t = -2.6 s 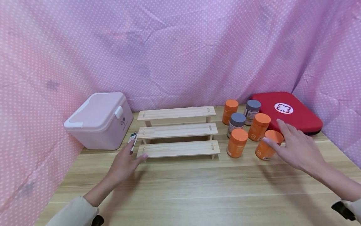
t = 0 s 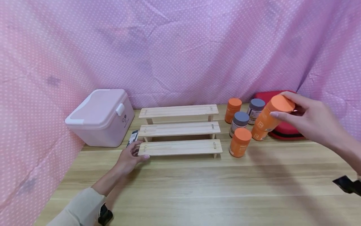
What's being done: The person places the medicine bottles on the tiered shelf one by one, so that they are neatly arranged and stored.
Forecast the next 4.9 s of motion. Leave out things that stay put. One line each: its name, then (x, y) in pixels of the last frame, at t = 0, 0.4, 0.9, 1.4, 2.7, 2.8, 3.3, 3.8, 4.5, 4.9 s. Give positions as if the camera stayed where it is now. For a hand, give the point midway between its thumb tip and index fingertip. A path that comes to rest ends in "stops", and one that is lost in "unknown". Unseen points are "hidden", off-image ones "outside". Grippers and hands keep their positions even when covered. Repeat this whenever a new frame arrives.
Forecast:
orange medicine bottle: (274, 113) (243, 97) (201, 88) (178, 92) (167, 99) stops
right hand: (278, 107) (242, 91) (196, 79) (170, 86) (159, 92) (161, 90) (195, 87) (233, 108) (247, 137) (242, 137)

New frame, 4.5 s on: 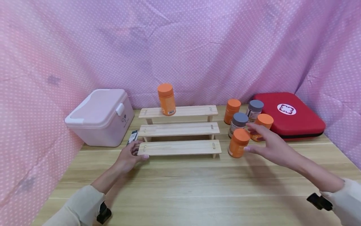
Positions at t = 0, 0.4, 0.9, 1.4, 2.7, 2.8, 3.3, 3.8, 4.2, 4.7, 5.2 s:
orange medicine bottle: (239, 143) (239, 143) (239, 142) (239, 142) (243, 124) (241, 121) (220, 106) (203, 96) (195, 94) (191, 97) (192, 98)
right hand: (246, 137) (241, 138) (240, 136) (240, 137) (249, 120) (247, 116) (224, 100) (203, 90) (194, 87) (189, 90) (189, 90)

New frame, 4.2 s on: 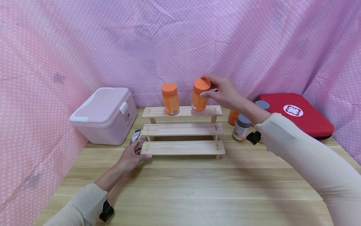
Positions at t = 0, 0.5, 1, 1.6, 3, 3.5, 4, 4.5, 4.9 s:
right hand: (199, 87) (193, 90) (193, 90) (194, 88) (265, 113) (276, 115) (275, 121) (271, 122) (270, 123)

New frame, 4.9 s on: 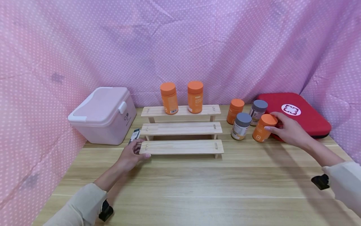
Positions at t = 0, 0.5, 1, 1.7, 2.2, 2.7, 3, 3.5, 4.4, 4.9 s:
orange medicine bottle: (265, 128) (264, 128) (264, 129) (262, 133) (243, 129) (221, 120) (205, 114) (184, 115) (172, 118) (171, 119)
right hand: (268, 122) (268, 121) (268, 123) (266, 126) (246, 121) (223, 110) (206, 106) (181, 108) (167, 110) (166, 110)

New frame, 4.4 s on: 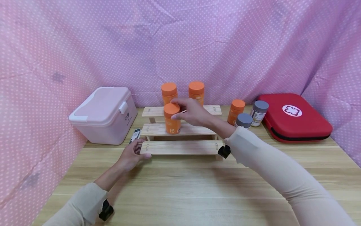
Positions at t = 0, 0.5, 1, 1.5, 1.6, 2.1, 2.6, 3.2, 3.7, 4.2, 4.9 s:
right hand: (168, 111) (167, 111) (167, 110) (169, 111) (172, 111) (207, 118) (237, 123) (249, 116) (243, 119) stops

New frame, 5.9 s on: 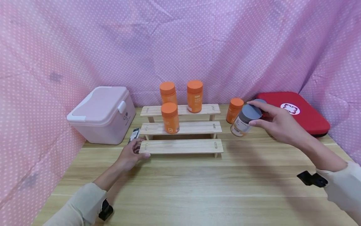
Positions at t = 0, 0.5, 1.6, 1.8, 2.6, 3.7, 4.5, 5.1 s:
gray-capped medicine bottle: (245, 121) (226, 116) (198, 117) stops
right hand: (249, 114) (229, 108) (195, 110) (194, 109) (194, 109) (237, 114) (262, 100) (256, 100)

